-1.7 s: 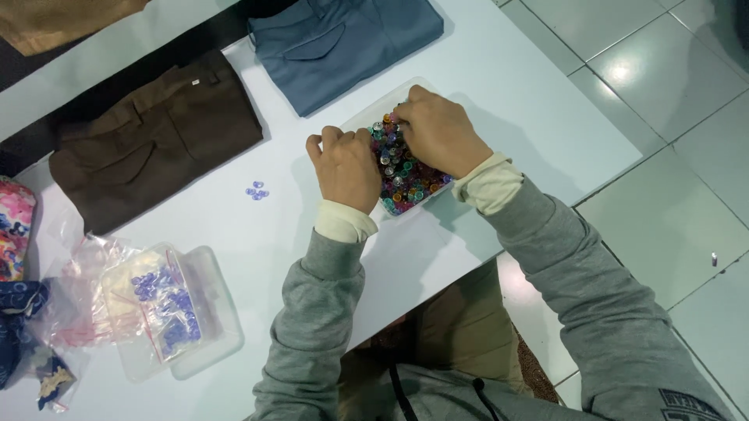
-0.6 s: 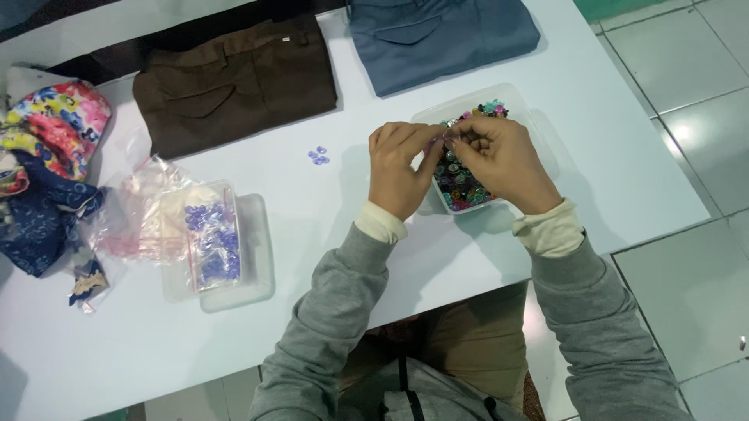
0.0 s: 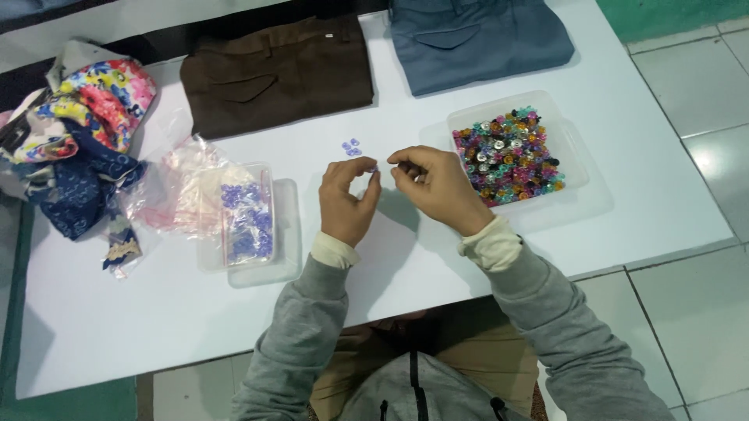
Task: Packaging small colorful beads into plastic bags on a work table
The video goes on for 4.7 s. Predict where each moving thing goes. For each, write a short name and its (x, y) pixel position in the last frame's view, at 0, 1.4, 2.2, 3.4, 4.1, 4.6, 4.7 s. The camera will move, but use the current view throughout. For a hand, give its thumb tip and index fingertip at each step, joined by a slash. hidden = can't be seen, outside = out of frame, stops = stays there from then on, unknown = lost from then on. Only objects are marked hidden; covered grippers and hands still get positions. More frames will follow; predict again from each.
left hand: (376, 175)/(376, 163) (349, 164)/(347, 160) (343, 147)/(342, 144) (471, 172)/(484, 162) (474, 151)/(490, 139) (521, 151)/(543, 144) (506, 157)/(520, 157)
right hand: (395, 173)/(387, 163) (357, 161)/(357, 155) (362, 143)/(357, 139) (494, 176)/(504, 194) (584, 142)/(552, 114) (593, 146)/(573, 114) (594, 148)/(577, 113)

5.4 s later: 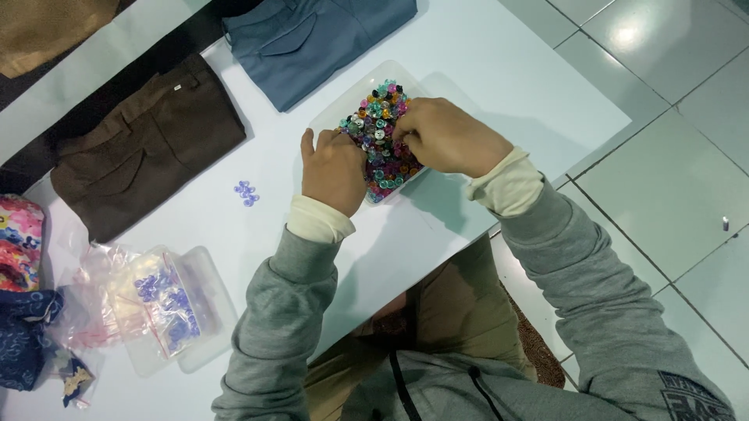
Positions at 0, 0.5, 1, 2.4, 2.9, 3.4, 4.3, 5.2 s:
left hand: (349, 165)/(358, 169) (339, 156)/(349, 154) (367, 122)/(370, 113) (365, 172)/(367, 174) (368, 153)/(365, 150) (350, 148)/(352, 137) (294, 174)/(290, 167) (251, 219)/(247, 218)
right hand: (405, 137)/(397, 136) (385, 109)/(382, 115) (363, 108)/(361, 87) (388, 116)/(377, 103) (388, 98)/(377, 98) (358, 140)/(349, 129) (304, 168)/(298, 161) (254, 216)/(241, 202)

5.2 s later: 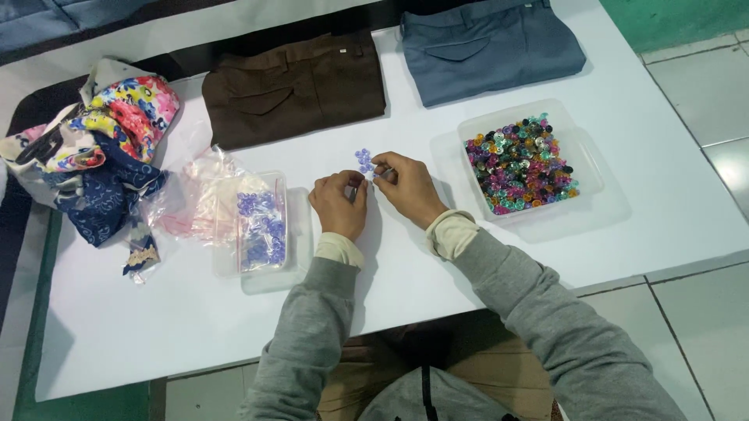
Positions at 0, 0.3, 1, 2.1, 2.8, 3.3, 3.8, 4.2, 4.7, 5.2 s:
small clear zip bag: hidden hidden hidden hidden (152, 207) (167, 202) (252, 169) (332, 106) (326, 140) (326, 145)
left hand: (366, 183)/(363, 181) (364, 182)/(360, 179) (364, 185)/(356, 177) (169, 226)/(142, 209) (145, 218)/(147, 209) (155, 212)/(153, 210) (245, 172)/(247, 170) (330, 140)/(330, 128) (333, 143)/(336, 151) (337, 151)/(338, 157)
right hand: (377, 181)/(372, 164) (377, 182)/(371, 166) (374, 182)/(374, 170) (173, 214)/(165, 205) (158, 197)/(163, 200) (168, 187)/(164, 185) (260, 161)/(252, 156) (328, 141)/(323, 127) (338, 158)/(325, 144) (339, 164)/(326, 152)

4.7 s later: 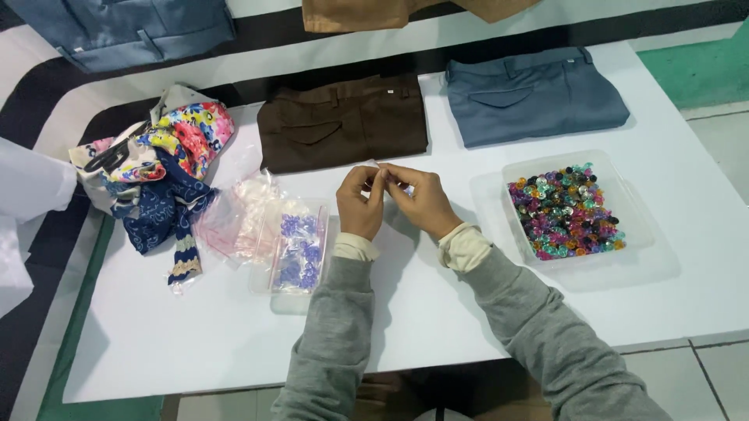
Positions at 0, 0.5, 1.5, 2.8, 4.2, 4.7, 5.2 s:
small clear zip bag: (377, 166) (377, 170) (376, 161) (396, 187) (396, 189) (378, 179) (377, 180)
left hand: (384, 169)/(385, 177) (387, 177)/(387, 183) (385, 173)/(385, 179) (403, 190)/(403, 191) (403, 197)/(398, 171) (392, 183)/(372, 164) (392, 185)/(372, 166)
right hand: (387, 184)/(376, 169) (388, 190)/(377, 177) (393, 181)/(387, 185) (392, 167)/(397, 185) (400, 177)/(402, 170) (398, 224)/(409, 201) (416, 209)/(410, 206)

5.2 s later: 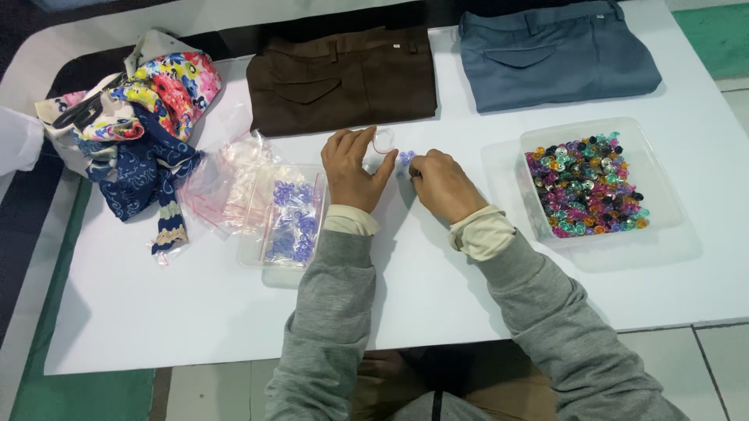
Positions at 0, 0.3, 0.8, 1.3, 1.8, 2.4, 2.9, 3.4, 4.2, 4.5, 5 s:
small clear zip bag: (380, 145) (387, 146) (379, 145) (378, 140) (381, 140) (381, 141) (372, 137) (396, 143) (375, 134) (387, 141) (394, 146)
small bunch of purple beads: (406, 163) (406, 163) (406, 163) (406, 163) (406, 163) hidden hidden hidden hidden (382, 160) (393, 160)
left hand: (396, 152)/(375, 130) (401, 154)/(380, 130) (399, 153)/(378, 128) (394, 144)/(370, 124) (398, 144)/(375, 123) (397, 144)/(374, 121) (390, 136)/(366, 116) (413, 149)/(392, 123) (390, 133)/(369, 114) (405, 142)/(384, 119) (412, 148)/(396, 120)
right hand: (421, 179)/(414, 175) (412, 129)/(410, 120) (380, 132)/(375, 127) (420, 160)/(401, 141) (417, 161)/(414, 156) (407, 115)/(400, 106) (405, 161)/(398, 151) (399, 121)/(399, 110) (406, 178)/(406, 166) (420, 134)/(418, 129) (406, 144)/(404, 141)

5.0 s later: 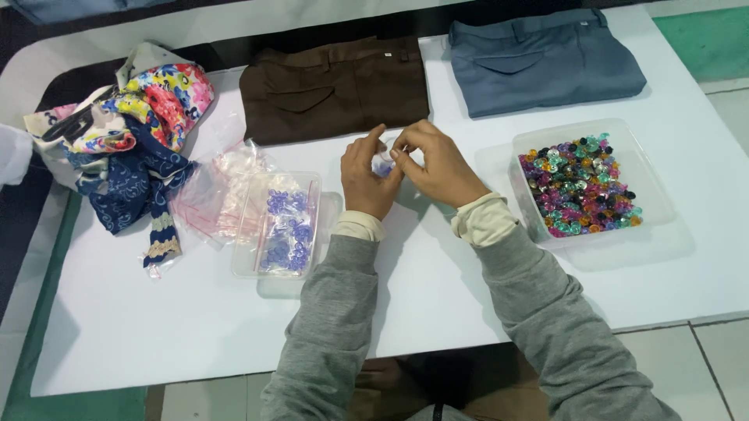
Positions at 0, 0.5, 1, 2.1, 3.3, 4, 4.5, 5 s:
small clear zip bag: (384, 156) (395, 164) (405, 179) (404, 166) (368, 194) (278, 217) (274, 221) (282, 219)
small bunch of purple beads: (383, 168) (411, 193) (416, 187) hidden (349, 194) (277, 218) (274, 219) (282, 219)
left hand: (402, 156)/(384, 129) (414, 165)/(406, 136) (383, 173)/(376, 174) (404, 163)/(405, 158) (366, 193)/(353, 161) (272, 218)/(267, 206) (264, 229)/(259, 222) (283, 225)/(260, 202)
right hand: (396, 153)/(394, 150) (408, 157)/(402, 155) (420, 151)/(417, 145) (411, 168)/(395, 146) (401, 194)/(408, 193) (295, 223)/(292, 210) (283, 246)/(288, 242) (361, 207)/(362, 206)

